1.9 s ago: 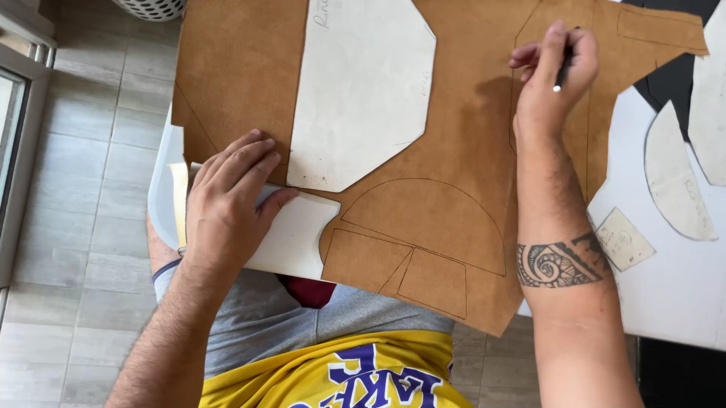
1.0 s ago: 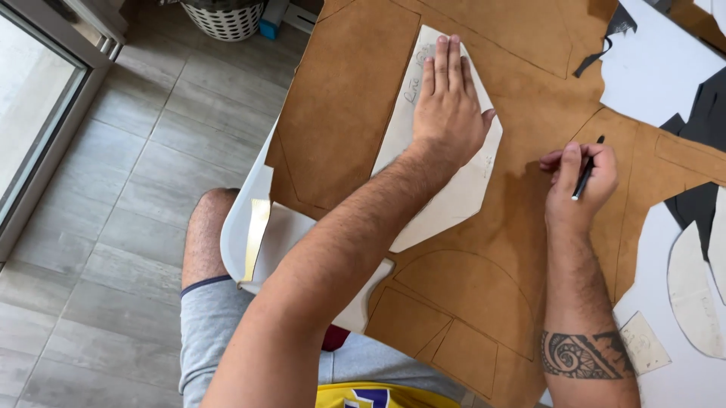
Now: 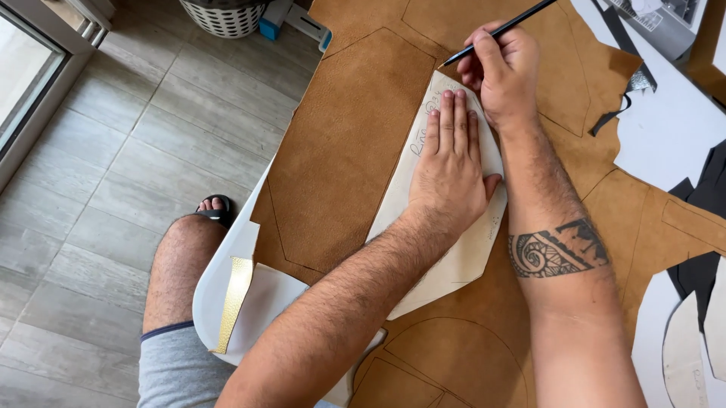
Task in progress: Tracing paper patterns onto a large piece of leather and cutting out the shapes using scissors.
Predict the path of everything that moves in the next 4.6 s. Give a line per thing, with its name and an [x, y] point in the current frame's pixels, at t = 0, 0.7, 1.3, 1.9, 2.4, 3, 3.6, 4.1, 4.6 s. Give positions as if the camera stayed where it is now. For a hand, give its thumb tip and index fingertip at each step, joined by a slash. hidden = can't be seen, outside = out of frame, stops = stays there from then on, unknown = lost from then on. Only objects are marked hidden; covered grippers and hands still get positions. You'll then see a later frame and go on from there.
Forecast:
black pen: [499, 32] [479, 42] [457, 120] [555, 111] [474, 133] [451, 142] [404, 277] [386, 311] [522, 267]
left hand: [498, 172]/[472, 107] [499, 172]/[472, 105] [495, 168]/[478, 109] [481, 180]/[473, 151] [485, 234]/[465, 172] [485, 233]/[471, 172] [396, 233]/[431, 158] [377, 268]/[369, 259] [478, 212]/[471, 173]
right hand: [478, 32]/[469, 46] [467, 35]/[461, 50] [420, 135]/[423, 132] [540, 103]/[524, 110] [444, 134]/[436, 143] [418, 148]/[414, 155] [365, 276]/[367, 276] [344, 313]/[348, 308] [502, 260]/[500, 254]

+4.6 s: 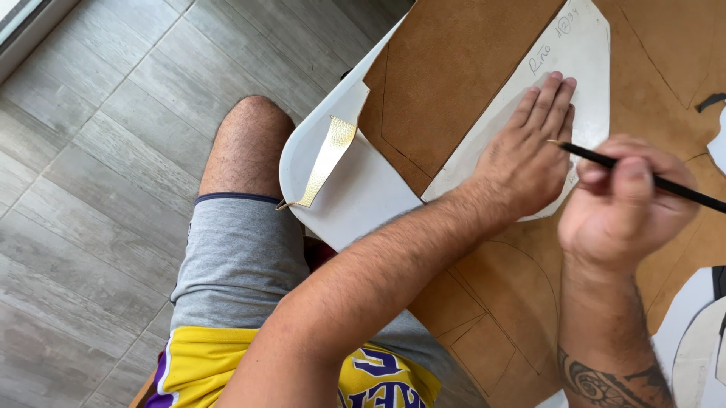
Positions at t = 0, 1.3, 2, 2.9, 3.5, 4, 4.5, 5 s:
black pen: [641, 176] [533, 255] [507, 240] [477, 230] [537, 260] [527, 254] [532, 250] [549, 234]
left hand: [569, 144]/[570, 105] [432, 200]/[506, 150] [436, 203]/[494, 188] [435, 205]/[492, 189] [452, 203]/[473, 180] [446, 208]/[481, 182] [462, 214]/[478, 184] [460, 212]/[488, 185]
right hand: [625, 164]/[613, 166] [495, 233]/[494, 238] [468, 219]/[472, 224] [444, 212]/[446, 204] [501, 241]/[506, 241] [493, 236]/[498, 240] [498, 236]/[502, 239] [510, 225]/[518, 228]

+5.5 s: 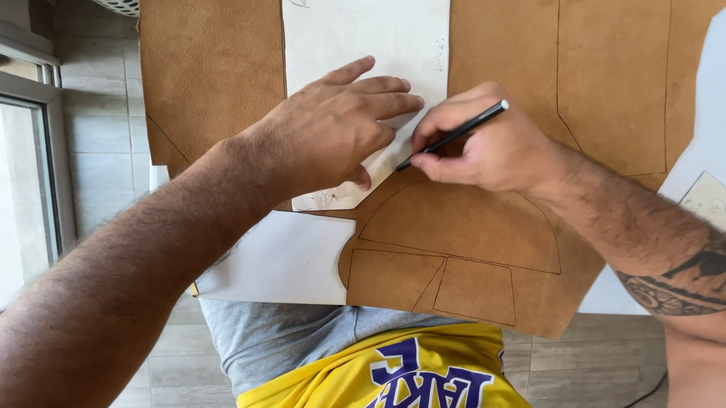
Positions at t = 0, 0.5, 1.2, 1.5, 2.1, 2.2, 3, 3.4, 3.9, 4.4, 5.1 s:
black pen: [451, 136] [468, 89] [489, 58] [551, 95] [487, 166] [481, 168] [461, 109] [458, 87] [461, 57] [466, 40] [513, 8]
left hand: [362, 186]/[388, 137] [383, 155]/[420, 114] [390, 155]/[404, 128] [423, 126]/[413, 114] [431, 111]/[428, 100] [430, 112]/[427, 100] [421, 105]/[421, 68] [429, 103]/[421, 59] [428, 95]/[430, 51] [426, 94]/[434, 43] [424, 68]/[433, 5]
right hand: [410, 162]/[412, 152] [432, 126]/[434, 118] [453, 91]/[462, 92] [503, 76]/[504, 86] [473, 139]/[474, 142] [470, 140]/[470, 143] [455, 80]/[457, 83] [451, 60]/[456, 57] [453, 31]/[455, 27] [455, 13]/[456, 10] outside

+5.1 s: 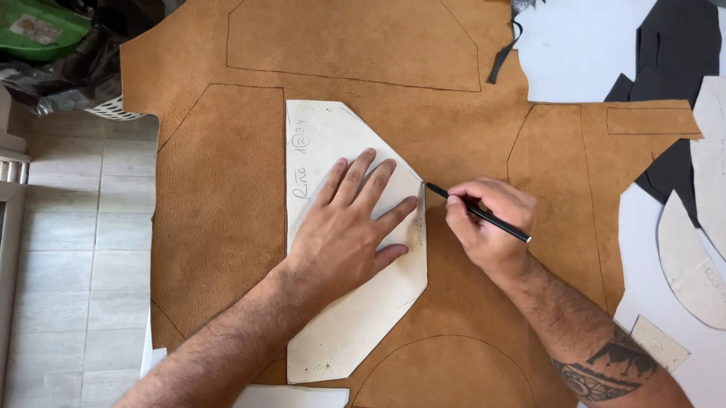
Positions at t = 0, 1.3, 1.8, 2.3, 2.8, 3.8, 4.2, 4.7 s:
black pen: [478, 212] [422, 162] [387, 127] [400, 83] [393, 90] [334, 80] [333, 82] [374, 54]
left hand: [408, 247]/[413, 200] [369, 210]/[382, 183] [374, 213]/[390, 184] [376, 213]/[388, 182] [376, 212]/[384, 186] [377, 215]/[385, 189] [377, 216]/[386, 189] [380, 216]/[389, 183]
right hand: [455, 192]/[453, 197] [399, 145]/[396, 148] [363, 114]/[361, 116] [365, 82]/[366, 84] [363, 87]/[362, 94] [302, 82]/[304, 89] [301, 84]/[302, 89] [342, 52]/[341, 60]

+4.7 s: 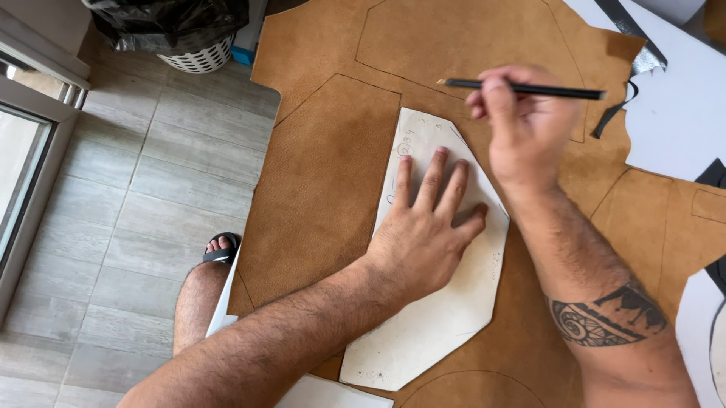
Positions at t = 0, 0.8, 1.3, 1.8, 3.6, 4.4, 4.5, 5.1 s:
black pen: [522, 88] outside outside outside outside [653, 291] [645, 274] [668, 284]
half-round paper pattern: [719, 341] [719, 341] [695, 310] [694, 313] [695, 303] [543, 323] [543, 323] [550, 319]
left hand: [466, 242]/[482, 212] [487, 262]/[501, 210] [459, 342]/[455, 281] [404, 367]/[408, 316] [472, 371]/[459, 330] outside/[451, 323] outside/[498, 332] [543, 371]/[568, 318]
right hand: [491, 79]/[482, 85] outside [695, 366]/outside [695, 373]/outside outside [623, 283]/[623, 281] [622, 272]/[619, 267] [644, 276]/[636, 274]

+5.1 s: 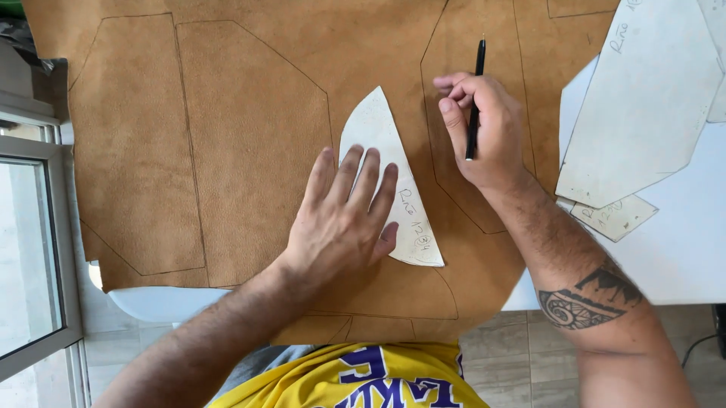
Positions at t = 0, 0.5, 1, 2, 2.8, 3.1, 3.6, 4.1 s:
black pen: [475, 100] [395, 90] [368, 87] [469, 179] [461, 236] [458, 244] [435, 219] [440, 199]
half-round paper pattern: [388, 179] [386, 184] [385, 189] [384, 163] [385, 169] [386, 164] [373, 142] [376, 137]
left hand: [395, 230]/[394, 171] [400, 258]/[370, 171] [397, 256]/[360, 176] [390, 226]/[358, 157] [365, 219]/[357, 146] [363, 225]/[362, 144] [354, 205]/[337, 94] [352, 183]/[326, 86]
right hand: [443, 100]/[449, 102] [379, 128]/[382, 98] [358, 131]/[362, 104] [428, 186]/[449, 183] [436, 252]/[444, 244] [433, 249]/[444, 247] [410, 226]/[422, 222] [411, 204]/[427, 211]

